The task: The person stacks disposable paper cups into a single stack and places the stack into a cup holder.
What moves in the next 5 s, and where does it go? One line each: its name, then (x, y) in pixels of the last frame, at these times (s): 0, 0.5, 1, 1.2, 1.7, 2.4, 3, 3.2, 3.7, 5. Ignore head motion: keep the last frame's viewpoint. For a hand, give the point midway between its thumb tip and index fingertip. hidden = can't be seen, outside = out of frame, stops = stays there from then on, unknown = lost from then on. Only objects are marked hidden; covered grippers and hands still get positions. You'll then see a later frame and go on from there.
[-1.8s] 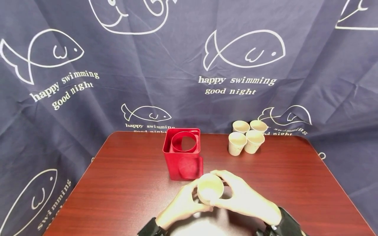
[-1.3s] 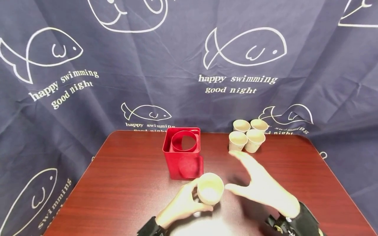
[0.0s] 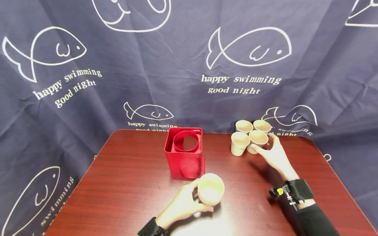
stack of paper cups: (211, 190) (211, 190) (210, 190) (211, 190) (210, 190) (210, 190) (210, 196) (209, 197) (209, 198) (210, 193)
paper cup: (257, 141) (257, 141) (257, 141) (259, 143) (264, 145) (244, 148) (218, 172) (215, 175) (213, 179) (210, 187)
right hand: (261, 140) (260, 139) (259, 139) (261, 141) (267, 143) (249, 149) (220, 173) (217, 177) (214, 180) (210, 189)

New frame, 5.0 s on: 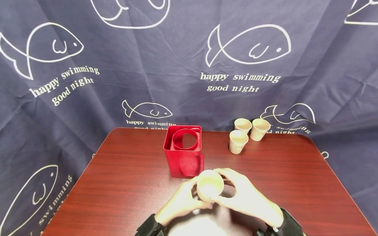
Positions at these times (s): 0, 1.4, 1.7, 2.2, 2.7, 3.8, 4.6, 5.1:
right hand: (210, 187) (241, 142) (246, 138) (243, 140) (241, 141) (239, 141) (235, 143) (235, 143)

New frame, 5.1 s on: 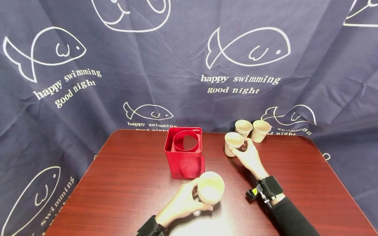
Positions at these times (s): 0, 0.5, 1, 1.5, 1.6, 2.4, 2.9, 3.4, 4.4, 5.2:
stack of paper cups: (210, 189) (211, 189) (210, 189) (210, 193) (210, 194) (209, 197) (209, 198) (210, 193) (210, 189) (211, 189)
paper cup: (234, 143) (231, 146) (225, 152) (218, 165) (216, 168) (214, 178) (211, 183) (211, 186) hidden hidden
right hand: (235, 145) (233, 147) (227, 155) (218, 168) (218, 170) (214, 181) (212, 185) (211, 186) (233, 155) (257, 128)

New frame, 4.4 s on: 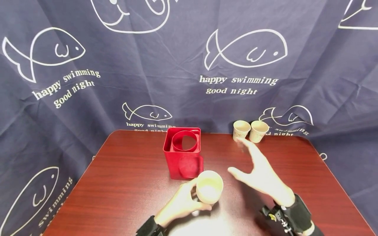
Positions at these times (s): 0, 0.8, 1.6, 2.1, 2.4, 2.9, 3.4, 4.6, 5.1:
paper cup: (258, 131) (258, 131) (258, 131) (257, 130) (257, 130) (258, 131) (260, 133) (251, 143) (233, 153)
right hand: (231, 155) (255, 128) (265, 126) (262, 128) (261, 127) (262, 128) (265, 130) (256, 143) (237, 153)

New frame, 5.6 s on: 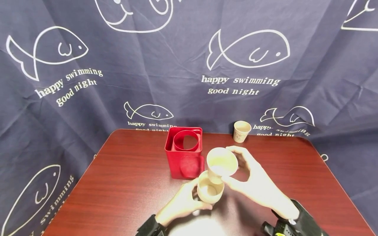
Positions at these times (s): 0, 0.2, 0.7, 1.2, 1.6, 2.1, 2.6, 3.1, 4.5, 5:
paper cup: (221, 165) (218, 169) (214, 176) (211, 183) (211, 184) hidden hidden hidden hidden hidden
right hand: (222, 166) (219, 170) (215, 177) (211, 184) (212, 185) (215, 179) (232, 149) (236, 139) (244, 128) (244, 131)

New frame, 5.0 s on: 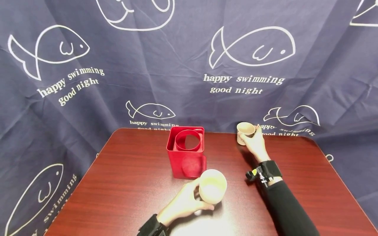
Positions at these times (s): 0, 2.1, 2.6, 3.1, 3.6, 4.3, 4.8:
stack of paper cups: (213, 187) (210, 196) (210, 197) (211, 192) (212, 187) (212, 186) (220, 181)
paper cup: (245, 132) hidden (214, 181) (213, 183) hidden hidden hidden
left hand: (213, 194) (212, 195) (212, 194) (212, 194) (212, 194) (208, 191) (210, 186)

